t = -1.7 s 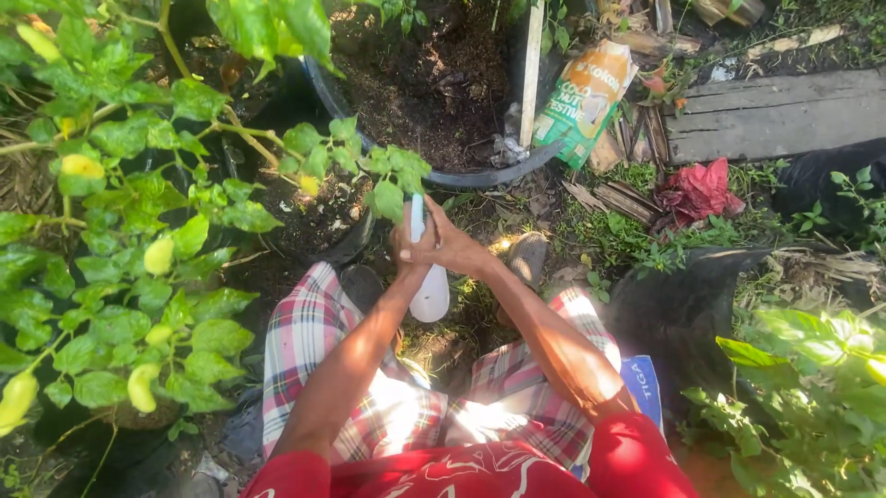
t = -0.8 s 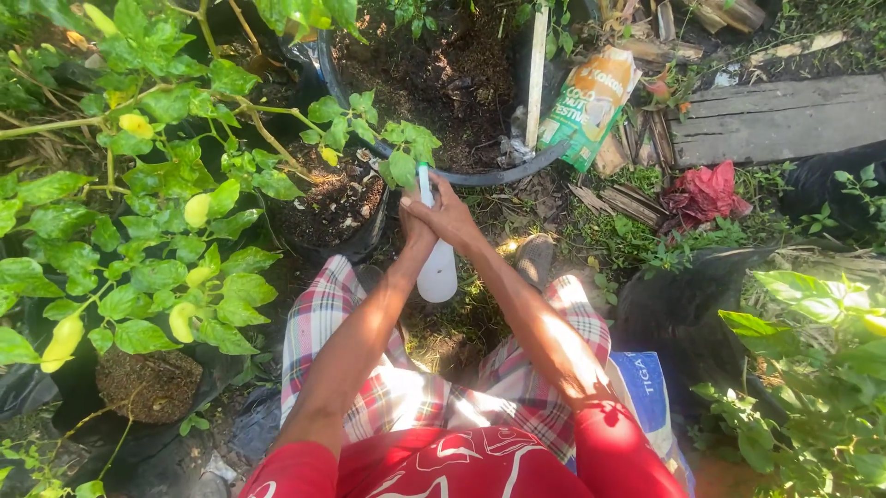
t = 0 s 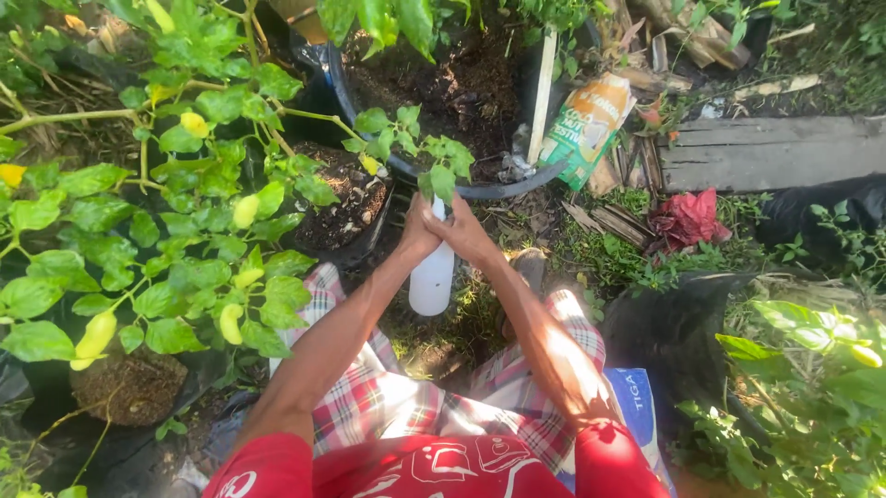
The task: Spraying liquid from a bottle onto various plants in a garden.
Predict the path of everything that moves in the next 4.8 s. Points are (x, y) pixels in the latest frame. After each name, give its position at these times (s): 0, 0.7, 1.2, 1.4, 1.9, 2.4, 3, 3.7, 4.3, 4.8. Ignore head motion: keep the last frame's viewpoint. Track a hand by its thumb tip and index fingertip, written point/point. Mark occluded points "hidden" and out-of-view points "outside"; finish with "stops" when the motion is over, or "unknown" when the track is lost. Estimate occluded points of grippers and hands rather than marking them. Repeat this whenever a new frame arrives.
white spray bottle with green nozzle: (433, 259) (470, 233) (484, 233) (484, 230) (526, 215) stops
left hand: (454, 217)/(440, 188) (425, 226)/(400, 194) (383, 254)/(376, 232) (393, 251)/(388, 229) (394, 255)/(390, 233) (395, 255)/(392, 234) stops
right hand: (424, 213)/(433, 182) (456, 170)/(461, 176) (473, 166)/(475, 182) (473, 165)/(475, 183) (507, 151)/(508, 162) (519, 146)/(519, 158) (523, 149)/(524, 163) (521, 137)/(520, 153) (529, 135)/(526, 150) (515, 147)/(517, 156)

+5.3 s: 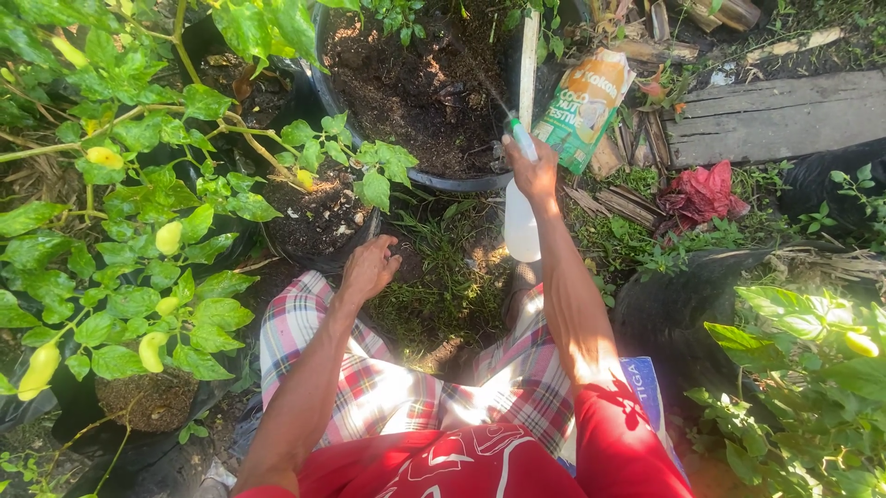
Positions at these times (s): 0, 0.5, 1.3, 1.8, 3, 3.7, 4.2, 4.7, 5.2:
white spray bottle with green nozzle: (521, 201) (517, 199) (518, 199) (520, 202) (511, 192) (539, 185) (614, 155) (710, 95) outside
left hand: (399, 260)/(394, 240) (400, 260)/(394, 241) (401, 259)/(396, 239) (403, 261)/(398, 241) (424, 263)/(421, 245) (463, 297)/(456, 280) (534, 261)/(517, 245) (567, 235)/(548, 216) (546, 177)/(525, 165)
right hand: (503, 137)/(508, 150) (499, 138)/(505, 145) (496, 147)/(502, 152) (496, 152)/(504, 158) (492, 142)/(497, 145) (507, 136)/(520, 147) (576, 96)/(590, 105) (635, 56)/(639, 60) outside

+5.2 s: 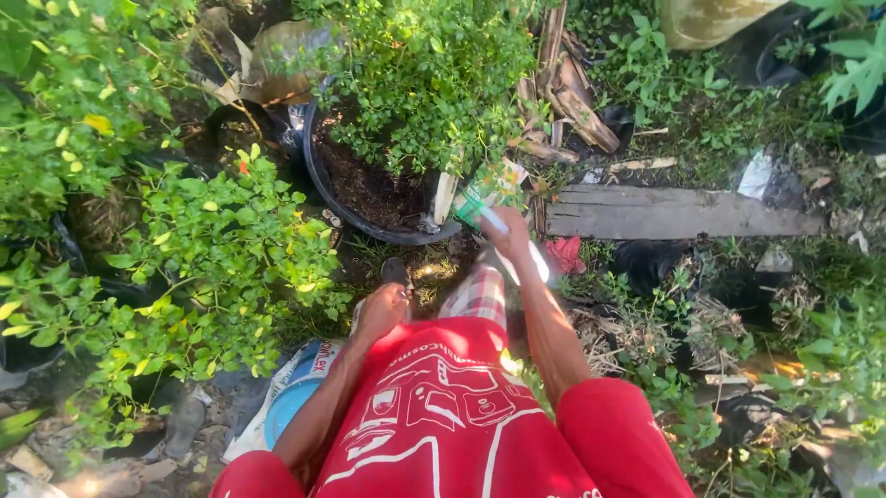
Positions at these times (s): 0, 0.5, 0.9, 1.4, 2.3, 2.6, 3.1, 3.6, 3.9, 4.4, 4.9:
white spray bottle with green nozzle: (514, 249) (587, 180) (656, 111) (674, 74) outside outside outside outside outside outside outside
left hand: (405, 302)/(401, 289) (459, 258)/(452, 250) (545, 239)/(527, 230) (590, 207)/(570, 202) (623, 56)/(600, 55) (608, 14)/(589, 17) outside outside outside outside outside
right hand: (476, 221)/(488, 225) (557, 161)/(560, 159) (612, 113)/(606, 95) (630, 75)/(623, 61) outside outside outside outside outside outside outside

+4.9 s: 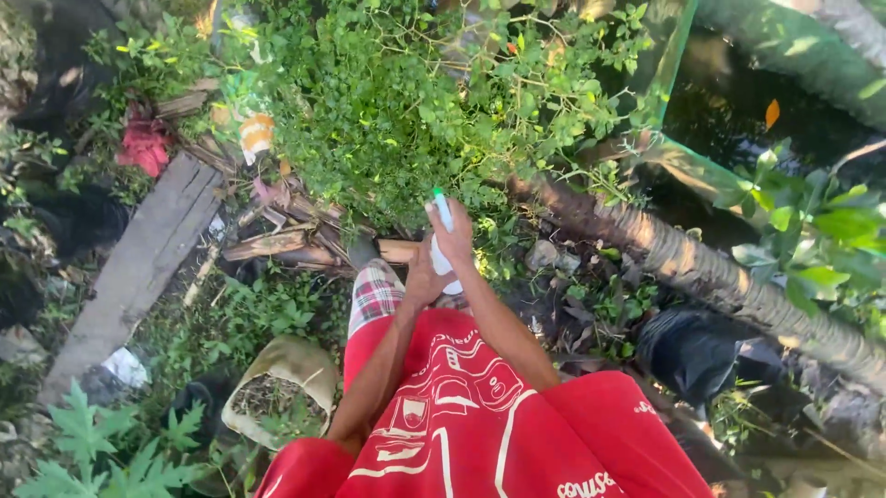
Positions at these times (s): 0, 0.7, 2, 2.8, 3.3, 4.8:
white spray bottle with green nozzle: (444, 249) (439, 246) (516, 264) (496, 255) (486, 251) (466, 256)
left hand: (460, 272)/(432, 233) (453, 264)/(429, 224) (491, 212)/(488, 221) (476, 214)/(474, 213) (450, 242)/(447, 239) (452, 274)/(449, 271)
right hand: (430, 209)/(439, 206) (429, 207)/(439, 204) (491, 240)/(495, 221) (478, 235)/(479, 218) (460, 222)/(469, 217) (440, 222)/(445, 219)

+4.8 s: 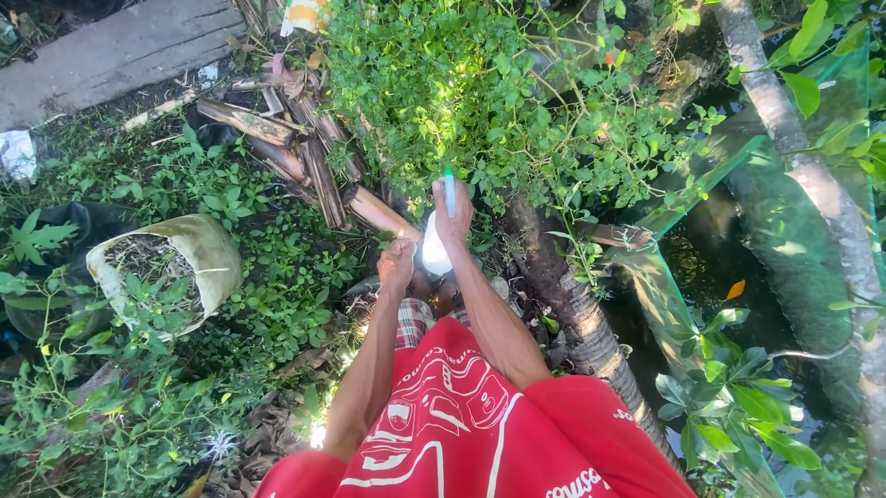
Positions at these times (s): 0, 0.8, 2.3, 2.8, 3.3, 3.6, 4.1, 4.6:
white spray bottle with green nozzle: (440, 231) (441, 229) (444, 236) (445, 239) (451, 225) (460, 223) (455, 211) (437, 210)
left hand: (413, 244)/(411, 241) (412, 241)/(409, 237) (419, 230)/(415, 224) (434, 242)/(425, 230) (470, 247)/(434, 211) (475, 240)/(451, 208) (454, 224)/(450, 209) (454, 230)/(423, 201)
right hand: (436, 182)/(442, 184) (436, 179)/(446, 191) (433, 197)/(442, 194) (440, 194)/(447, 195) (441, 190)/(448, 187) (445, 188)/(452, 187) (443, 204)/(462, 182) (428, 205)/(440, 198)

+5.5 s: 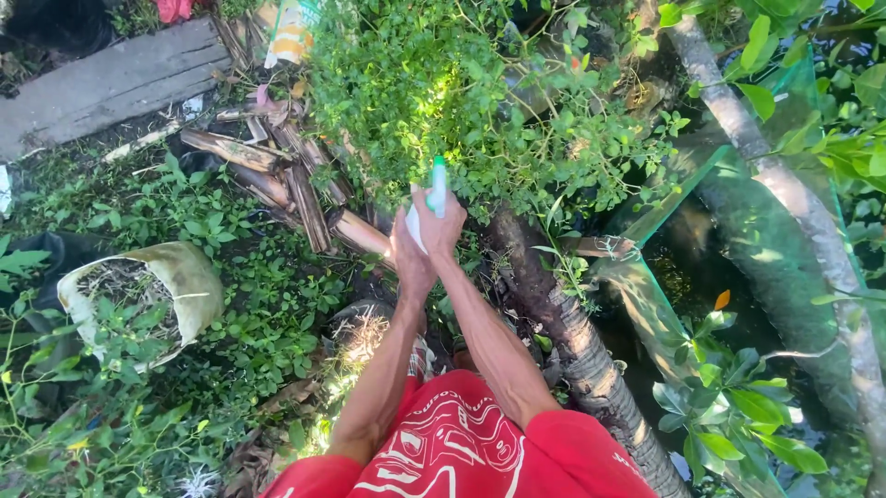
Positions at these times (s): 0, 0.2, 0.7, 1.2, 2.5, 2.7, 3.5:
white spray bottle with green nozzle: (426, 214) (418, 195) (403, 202) (398, 206) (455, 215) (474, 222) (617, 290)
left hand: (446, 238)/(399, 210) (433, 231)/(405, 206) (421, 224)/(371, 183) (419, 227)/(387, 192) (462, 230)/(439, 199) (482, 238)/(462, 204) (611, 301)/(611, 269)
right hand: (413, 191)/(422, 198) (403, 184)/(415, 201) (385, 190)/(393, 195) (380, 197)/(398, 174) (459, 214)/(469, 189) (485, 222)/(490, 196) (621, 291)/(641, 276)

